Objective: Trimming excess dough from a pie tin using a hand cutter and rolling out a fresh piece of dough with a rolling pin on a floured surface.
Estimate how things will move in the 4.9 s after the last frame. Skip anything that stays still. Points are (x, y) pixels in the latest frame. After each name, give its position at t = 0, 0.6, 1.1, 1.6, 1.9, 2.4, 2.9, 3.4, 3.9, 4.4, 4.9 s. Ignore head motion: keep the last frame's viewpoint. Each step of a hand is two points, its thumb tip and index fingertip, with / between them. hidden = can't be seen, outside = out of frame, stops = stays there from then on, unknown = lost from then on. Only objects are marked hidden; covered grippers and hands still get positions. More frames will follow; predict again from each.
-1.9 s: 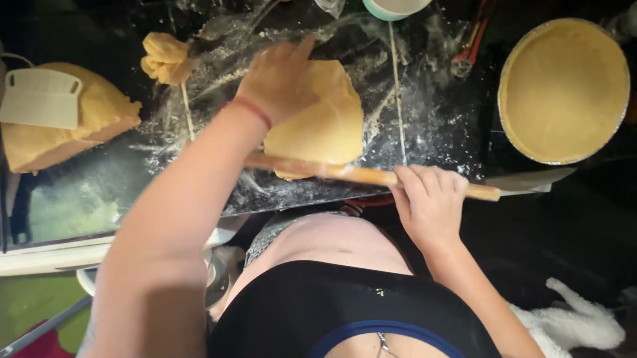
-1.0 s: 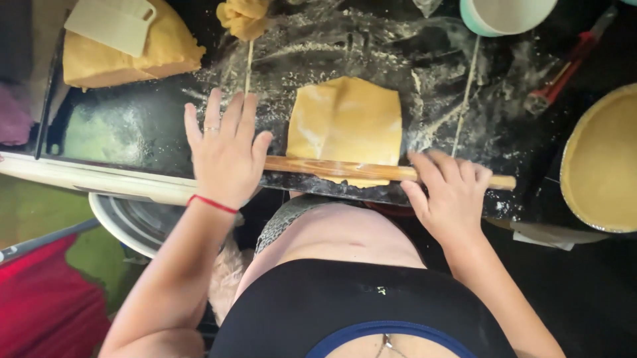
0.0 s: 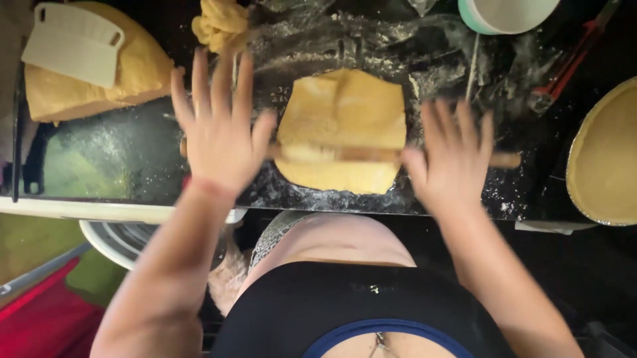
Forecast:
wooden rolling pin: (350, 154) (366, 152) (365, 146) (374, 167) (401, 179) (426, 146) (428, 136) (435, 109) (347, 57) (347, 57) hidden
teal and white cup: (508, 12) (508, 12) (508, 12) (508, 12) (508, 12) (508, 12) (508, 12) (508, 12) (579, 72) outside outside
left hand: (273, 113)/(244, 57) (267, 155)/(225, 71) (332, 113)/(341, 92) (367, 163)/(378, 142) (283, 99)/(283, 51) (305, 130)/(304, 100) (318, 164)/(314, 119) (331, 201)/(328, 156) (374, 212)/(390, 183) outside outside
right hand: (411, 142)/(426, 102) (435, 193)/(445, 179) (440, 208)/(443, 205) (427, 221)/(447, 210) (453, 229)/(461, 225) (473, 230)/(480, 222) (470, 215)/(475, 208) (472, 149)/(487, 131) (537, 133)/(546, 121) outside outside

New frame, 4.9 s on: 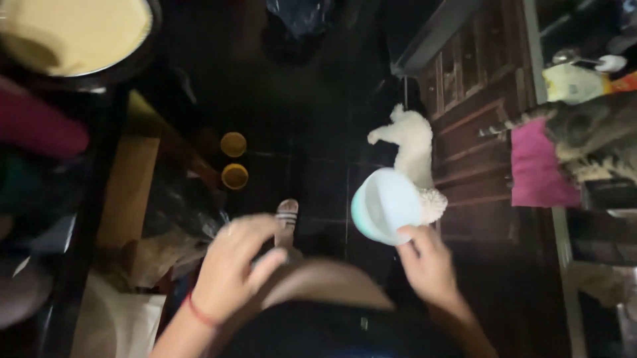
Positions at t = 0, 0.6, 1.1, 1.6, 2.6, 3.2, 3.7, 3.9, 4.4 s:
teal and white cup: (386, 206) (437, 21) outside outside outside outside outside outside outside
black plastic bag: (299, 15) (299, 15) (299, 15) outside outside outside outside outside outside
left hand: (283, 255)/(286, 237) outside outside outside outside outside outside outside outside
right hand: (402, 242)/(401, 234) (447, 54)/(445, 50) outside outside outside outside outside outside outside

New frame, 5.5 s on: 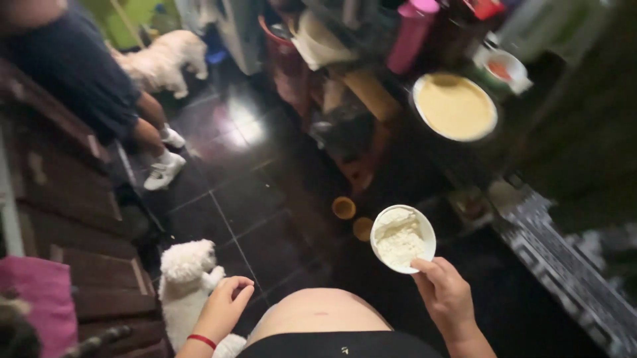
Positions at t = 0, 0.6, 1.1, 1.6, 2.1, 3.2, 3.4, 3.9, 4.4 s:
teal and white cup: (403, 239) (272, 59) outside outside outside outside stops
left hand: (251, 288)/(255, 285) (186, 178)/(188, 177) (166, 92)/(167, 88) outside outside outside outside stops
right hand: (415, 273)/(414, 263) (287, 76)/(284, 69) outside outside outside outside outside outside outside

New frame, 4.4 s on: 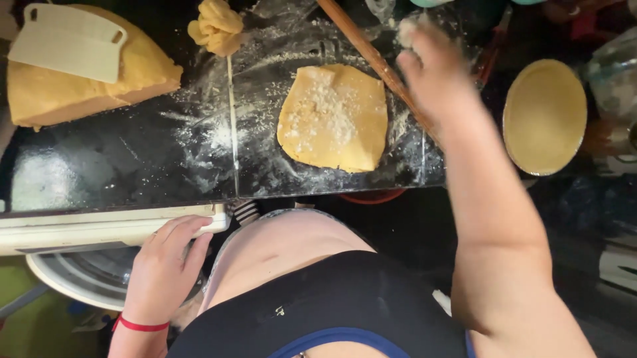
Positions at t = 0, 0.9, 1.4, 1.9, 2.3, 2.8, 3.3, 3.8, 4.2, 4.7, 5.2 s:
wooden rolling pin: (388, 78) (388, 78) (388, 78) (388, 78) (388, 78) (388, 78) (427, 105) (406, 114) (398, 148) (406, 105) (393, 145)
flat sheet of dough: (332, 117) (332, 117) (332, 117) (333, 117) (326, 48) (322, 112) (327, 115) (342, 104) (349, 103) stops
left hand: (204, 239)/(207, 223) (225, 230)/(228, 215) (263, 180)/(260, 163) (310, 109)/(304, 76) (280, 67)/(304, 54) (317, 166)/(334, 149) (325, 175)/(331, 138) (372, 165)/(368, 131) (318, 136)/(318, 91) (366, 74)/(358, 26) (306, 169)/(305, 130)
right hand: (405, 62)/(402, 29) (284, 156)/(304, 101) (322, 134)/(328, 98) (362, 102)/(380, 78) (375, 62)/(381, 46) (381, 133)/(372, 129) (426, 130)/(439, 117) (423, 154)/(433, 137) (402, 169)/(405, 155) (442, 106)/(453, 90) (393, 178)/(405, 161)

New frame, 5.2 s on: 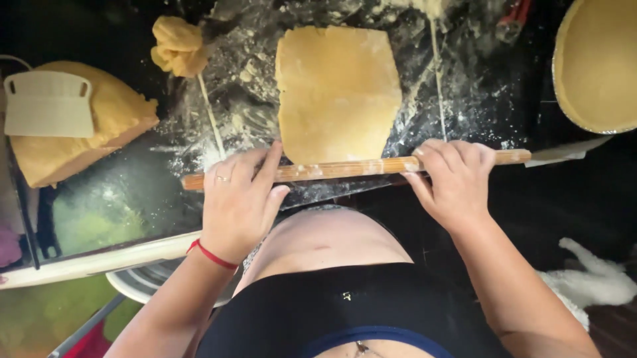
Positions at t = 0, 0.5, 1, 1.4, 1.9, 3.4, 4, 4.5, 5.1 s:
wooden rolling pin: (356, 169) (339, 133) (362, 93) (404, 139) (501, 191) (405, 150) (352, 103) (370, 127) (330, 72)
red hand cutter: (515, 20) (515, 20) (515, 20) (515, 20) (515, 20) (515, 20) outside outside outside
left hand: (289, 187)/(282, 143) (283, 94)/(257, 43) (292, 29)/outside (311, 152)/(272, 93) (350, 54)/(344, 12) (265, 113)/(220, 77) (252, 51)/(198, 4) (290, 154)/(260, 116) (176, 26)/(152, 11)
right hand: (402, 172)/(416, 149) (394, 87)/(417, 33) (404, 7)/outside (388, 161)/(411, 110) (464, 175)/(475, 163) (404, 53)/outside unknown

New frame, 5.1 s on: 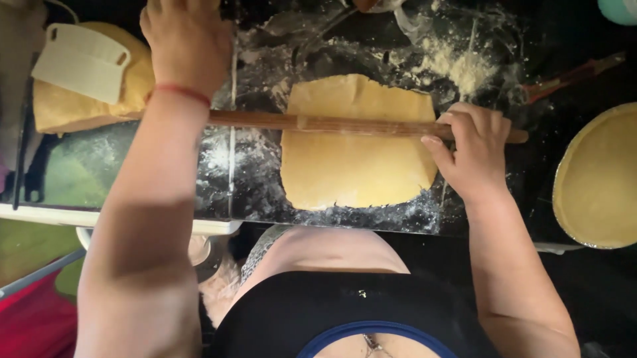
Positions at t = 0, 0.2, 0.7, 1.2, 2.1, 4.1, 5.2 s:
wooden rolling pin: (358, 125) (362, 128) (363, 122) (364, 95) (362, 202) (372, 108) (384, 67)
left hand: (227, 25)/(210, 5) (281, 79)/(277, 50) (287, 87)/(275, 48) unknown
right hand: (426, 140)/(446, 123) (426, 143)/(451, 113) (439, 107)/(460, 67) (462, 59)/(475, 15) (418, 189)/(426, 160) (477, 70)/(505, 32) (484, 56)/(505, 26)

